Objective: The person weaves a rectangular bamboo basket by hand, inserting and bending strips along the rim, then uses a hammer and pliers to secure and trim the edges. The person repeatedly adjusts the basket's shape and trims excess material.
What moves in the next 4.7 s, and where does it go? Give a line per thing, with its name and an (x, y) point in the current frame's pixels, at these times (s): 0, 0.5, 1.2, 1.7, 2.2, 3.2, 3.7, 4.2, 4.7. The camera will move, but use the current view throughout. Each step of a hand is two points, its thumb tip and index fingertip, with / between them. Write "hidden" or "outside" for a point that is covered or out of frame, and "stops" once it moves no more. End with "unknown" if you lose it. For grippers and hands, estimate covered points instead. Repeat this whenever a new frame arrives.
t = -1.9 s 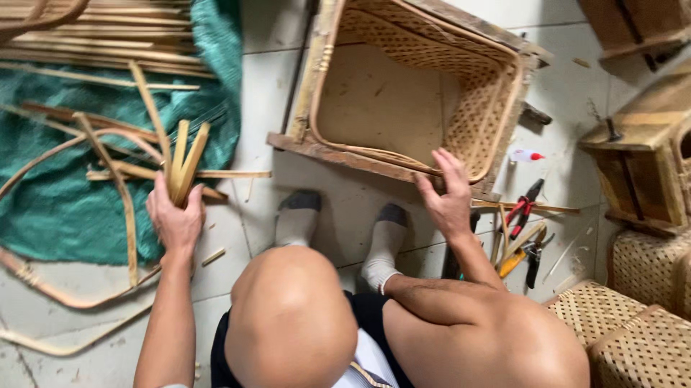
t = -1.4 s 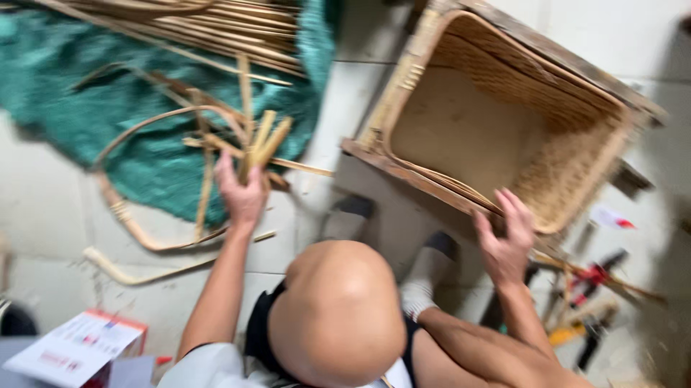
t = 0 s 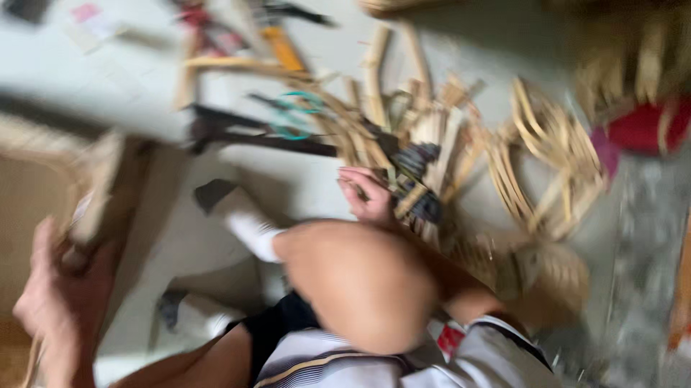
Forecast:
rectangular woven bamboo basket in wooden frame: (43, 237) (1, 258) outside outside outside outside outside outside outside
long bent bamboo rim strip: hidden (459, 117) (398, 171) outside outside (85, 201) (86, 252) (3, 315) outside
left hand: (111, 247)/(55, 228) (119, 241)/(76, 227) outside outside outside outside outside outside unknown
right hand: (346, 183)/(344, 172) (446, 143)/(456, 140) (386, 213)/(381, 206) (283, 210)/(251, 218) (22, 187)/outside (232, 123)/(217, 108) (226, 176)/(210, 178) (124, 236)/(109, 236) (114, 197)/(107, 182)

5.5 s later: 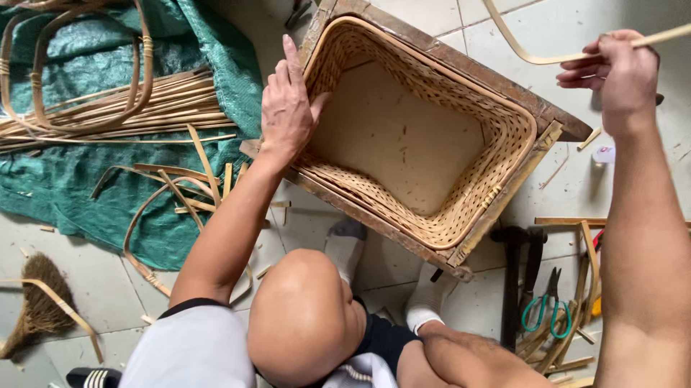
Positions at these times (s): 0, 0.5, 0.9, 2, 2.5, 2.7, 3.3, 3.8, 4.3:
rectangular woven bamboo basket in wooden frame: (412, 135) (405, 143) (401, 129) (420, 148) (412, 146) (412, 146) (412, 146) (426, 150) (419, 153)
long bent bamboo rim strip: (561, 58) (578, 89) stops
dark-bladed knife with wooden handle: (531, 275) (531, 275) (531, 275) (659, 283) (627, 270) (586, 301) (582, 266) stops
left hand: (326, 99)/(283, 44) (335, 98)/(300, 44) (328, 68)/(319, 30) (345, 74)/(335, 53) (348, 115)/(350, 100) (418, 169)/(424, 167) (459, 102)/(465, 104) (453, 121)/(468, 115) (460, 118)/(474, 123)
right hand: (604, 57)/(591, 60) (561, 75)/(549, 93) (672, 205)/(664, 198) (662, 268)/(664, 267) (633, 237)/(622, 254) (593, 258)/(601, 266) (456, 198)/(458, 175) (500, 205)/(509, 211) (497, 203)/(504, 209)

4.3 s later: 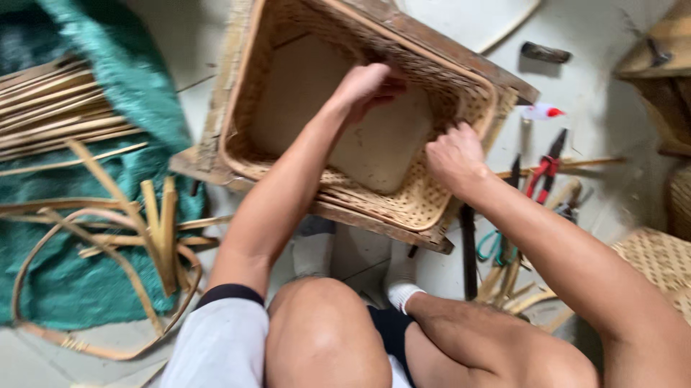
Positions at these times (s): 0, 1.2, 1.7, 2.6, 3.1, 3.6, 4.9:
rectangular woven bamboo basket in wooden frame: (351, 113) (369, 109) (311, 104) (370, 126) (364, 112) (363, 110) (367, 101)
dark-bladed knife with wooden handle: (512, 189) (512, 189) (512, 189) (512, 189) (512, 189) (512, 189) (467, 214)
left hand: (391, 70)/(405, 73) (307, 50)/(285, 9) (228, 72)/(202, 27) (316, 207)/(326, 188) (327, 192)/(335, 175) (341, 194)/(353, 173) (340, 204)/(356, 166)
right hand: (437, 156)/(443, 161) (400, 210)/(398, 167) (537, 181)/(539, 168) (361, 223)/(355, 195) (371, 203)/(366, 177) (384, 201)/(383, 171) (451, 219)/(431, 198)

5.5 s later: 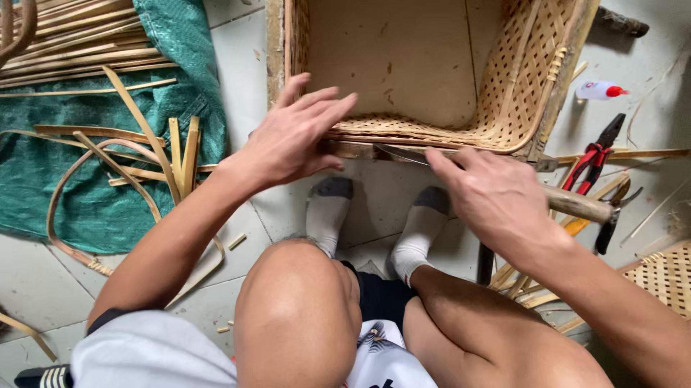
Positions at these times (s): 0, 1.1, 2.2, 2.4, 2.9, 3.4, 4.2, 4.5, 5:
rectangular woven bamboo basket in wooden frame: (416, 63) (426, 57) (446, 31) (438, 28) (452, 24) (445, 29) (446, 41) (446, 41) (431, 44)
long bent bamboo rim strip: hidden hidden outside outside outside outside (594, 146) (586, 196) (500, 163)
dark-bladed knife with wooden handle: (491, 181) (610, 173) (530, 220) stops
left hand: (340, 171)/(355, 98) (375, 172)/(388, 118) (394, 157)/(405, 134) (387, 156)/(403, 129) (395, 153)/(409, 132) (401, 152)/(411, 133) (407, 165)/(411, 124) (348, 147)/(337, 127) (343, 133)/(325, 125)
right hand: (461, 182)/(434, 149) (593, 186)/(612, 149) (601, 69)/(604, 59) outside outside outside outside outside outside

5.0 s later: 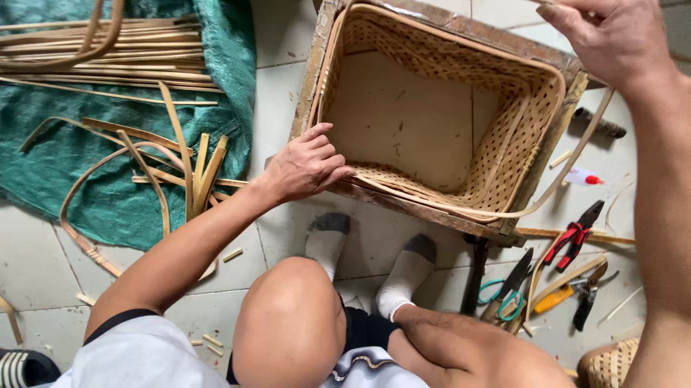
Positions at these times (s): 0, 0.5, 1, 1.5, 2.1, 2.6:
rectangular woven bamboo basket in wooden frame: (432, 116) (432, 117) (416, 118) (419, 109) (423, 118) (417, 115)
long bent bamboo rim strip: (475, 212) (458, 201) (447, 186) (446, 181) (454, 193) (447, 190)
left hand: (351, 174)/(337, 166) (338, 200)/(342, 154) (328, 187)/(329, 157) (329, 176)/(336, 150) (334, 172)/(338, 147) (336, 170)/(340, 145)
right hand: (554, 23)/(565, 15) (553, 150)/(559, 161) (543, 119)/(550, 133) (536, 136)/(538, 153) (534, 147)/(527, 164) (518, 147)/(526, 158)

